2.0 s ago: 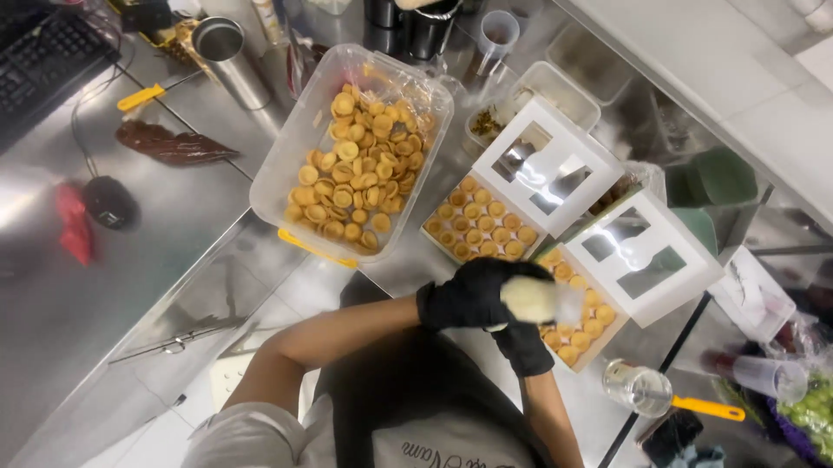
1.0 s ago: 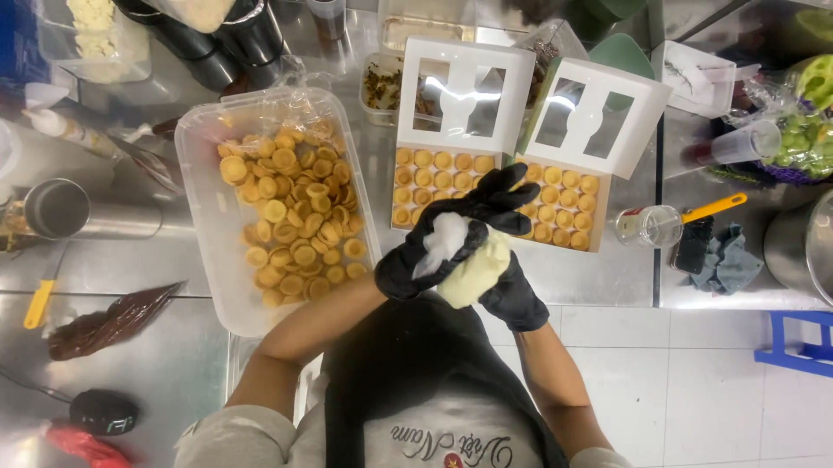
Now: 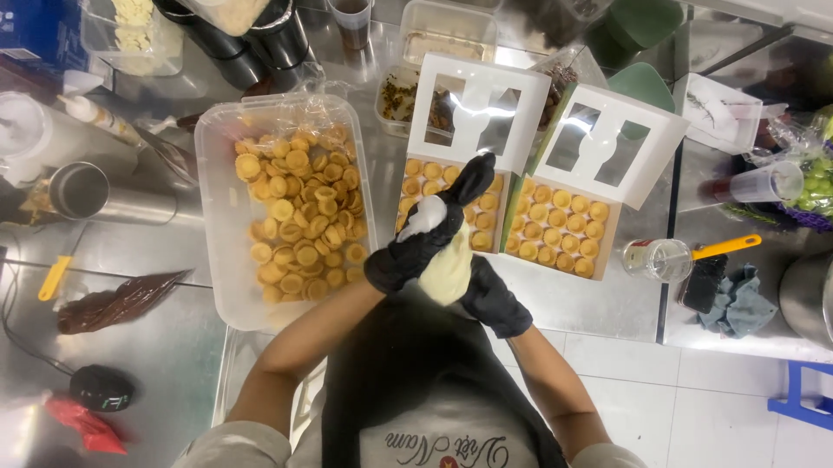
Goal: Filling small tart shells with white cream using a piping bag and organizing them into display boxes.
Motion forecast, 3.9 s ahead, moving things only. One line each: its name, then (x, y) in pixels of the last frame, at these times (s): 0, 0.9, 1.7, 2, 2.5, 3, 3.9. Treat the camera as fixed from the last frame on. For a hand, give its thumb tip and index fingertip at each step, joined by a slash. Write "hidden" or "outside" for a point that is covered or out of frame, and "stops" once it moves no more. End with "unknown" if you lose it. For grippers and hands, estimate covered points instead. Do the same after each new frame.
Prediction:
piping bag of white cream: (445, 266) (454, 258) (487, 230) (492, 248) (415, 206) (476, 170) (477, 152)
left hand: (498, 255)/(532, 228) (405, 236)/(424, 222) (439, 204)/(474, 189) (450, 237)/(482, 202) (409, 129)/(430, 139) (471, 185)/(446, 142) (432, 250)/(417, 231)
right hand: (468, 280)/(471, 249) (471, 256)/(471, 238) (456, 246)/(457, 223) (464, 244)/(466, 237) (473, 255)/(473, 243) (488, 144)/(474, 146) (474, 133)/(473, 121)

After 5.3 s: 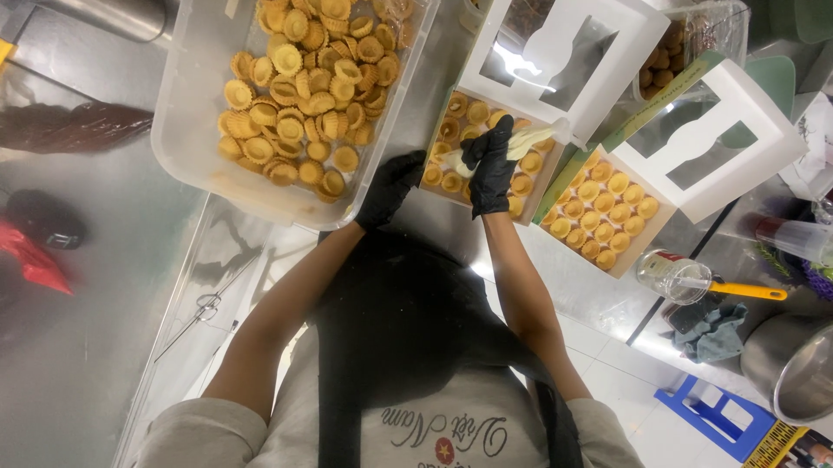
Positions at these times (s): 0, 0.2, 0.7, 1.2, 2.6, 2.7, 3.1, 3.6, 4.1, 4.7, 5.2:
piping bag of white cream: (508, 147) (507, 148) (506, 165) (524, 176) (555, 114) (574, 117) (576, 126) (562, 155) (537, 182) (557, 194) (576, 169)
right hand: (510, 124)/(487, 149) (502, 128)/(482, 150) (499, 146)/(478, 171) (522, 153)/(501, 177) (554, 91)/(535, 93) (569, 96)/(548, 98) (574, 104)/(550, 117) (558, 133)/(534, 162) (531, 165)/(512, 192) (554, 175)/(534, 197) (576, 148)/(551, 167)

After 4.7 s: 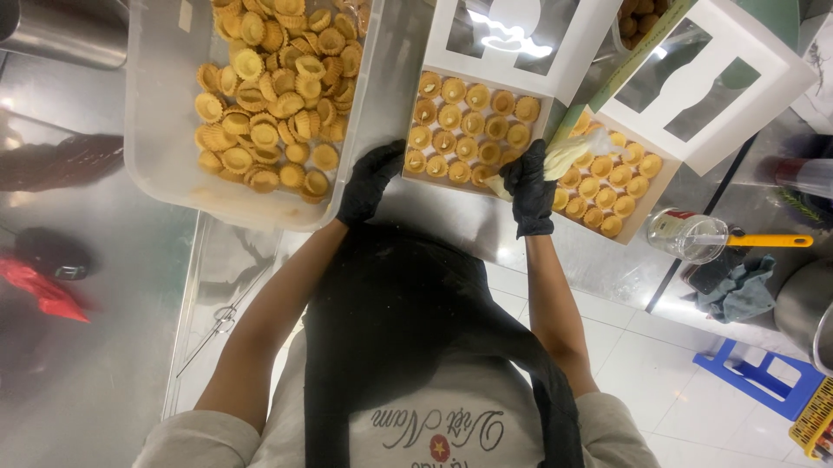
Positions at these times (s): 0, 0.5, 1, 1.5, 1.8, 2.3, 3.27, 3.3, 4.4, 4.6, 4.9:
piping bag of white cream: (548, 164) (564, 135) (581, 111) (602, 106) (598, 101) (591, 131) (582, 170) (590, 170) (306, 122) (309, 122) (325, 129)
left hand: (398, 161)/(402, 145) (398, 161)/(401, 146) (397, 164)/(402, 148) (396, 164)/(401, 148) (397, 163)/(402, 147) (399, 165)/(402, 148) (400, 164)/(404, 148) (402, 165)/(405, 147) (296, 109)/(306, 70) (292, 106)/(305, 65) (305, 109)/(324, 70)
right hand: (542, 145)/(525, 171) (561, 112)/(538, 136) (578, 83)/(551, 105) (600, 80)/(570, 104) (591, 79)/(568, 106) (584, 108)/(561, 130) (574, 151)/(553, 170) (583, 149)/(560, 169) (440, 170)/(425, 157) (442, 170)/(427, 158) (442, 151)/(430, 137)

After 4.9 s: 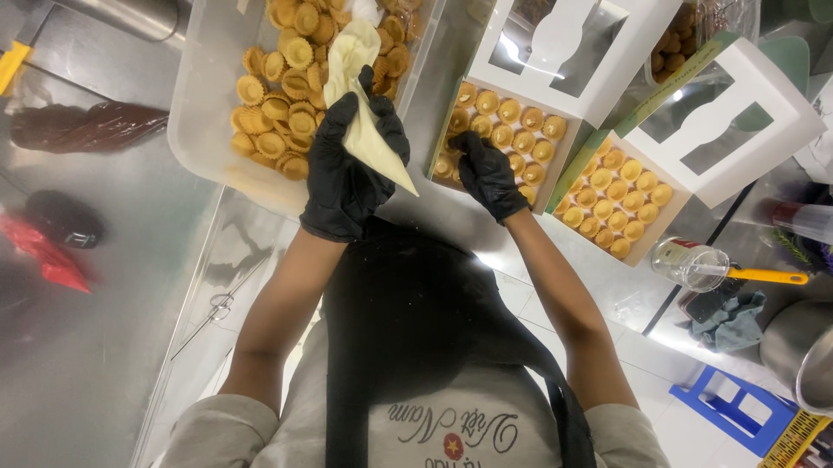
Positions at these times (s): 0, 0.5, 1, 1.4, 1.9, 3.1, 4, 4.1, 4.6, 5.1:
left hand: (347, 103)/(367, 67) (341, 107)/(359, 73) (341, 102)/(361, 69) (346, 105)/(368, 73) (342, 104)/(363, 77) (347, 105)/(371, 75) (361, 106)/(383, 75) stops
right hand: (461, 159)/(451, 144) (461, 160)/(449, 140) (474, 136)/(462, 118) (470, 139)/(460, 118) (469, 115)/(466, 86) (492, 124)/(487, 101) (479, 151)/(473, 125) (479, 150)/(475, 124) (472, 169)/(461, 142) (478, 177)/(462, 150)

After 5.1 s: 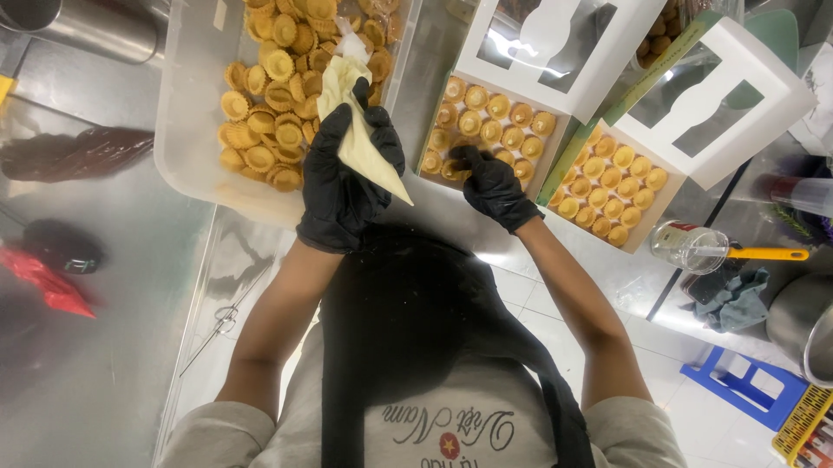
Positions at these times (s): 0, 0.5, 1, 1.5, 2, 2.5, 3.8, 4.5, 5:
right hand: (471, 174)/(454, 148) (459, 178)/(441, 157) (483, 172)/(474, 157) (472, 182)/(461, 167) (471, 181)/(461, 166) (474, 175)/(461, 156) (473, 163)/(461, 133) (458, 143)/(456, 106) (460, 155)/(459, 116)

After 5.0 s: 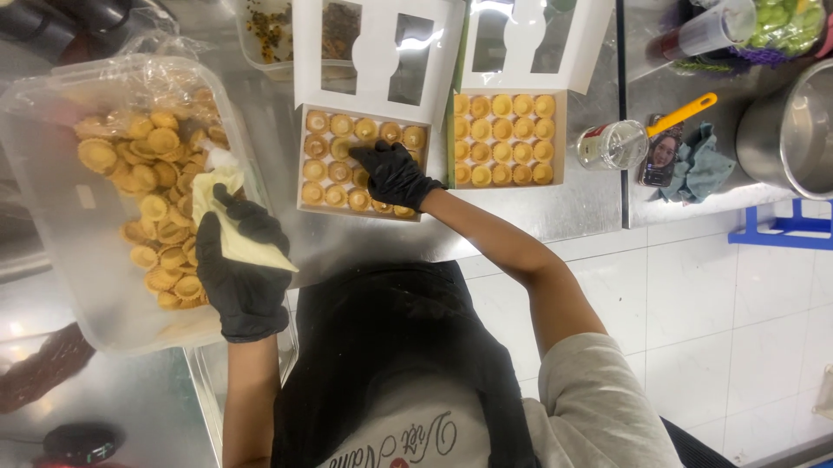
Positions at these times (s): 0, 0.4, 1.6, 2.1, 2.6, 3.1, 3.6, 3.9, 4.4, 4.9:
left hand: (206, 221)/(217, 192) (202, 225)/(211, 197) (208, 227)/(216, 192) (214, 225)/(221, 191) (210, 226)/(215, 191) (221, 219)/(230, 183) (218, 219)/(227, 186) (223, 219)/(231, 184) stops
right hand: (374, 177)/(353, 147) (377, 159)/(358, 135) (414, 150)/(393, 121) (402, 165)/(385, 134) (407, 162)/(390, 132) (407, 179)/(386, 148) (408, 184)/(382, 154) (402, 197)/(377, 169) (401, 199)/(377, 173) (403, 210)/(376, 190)

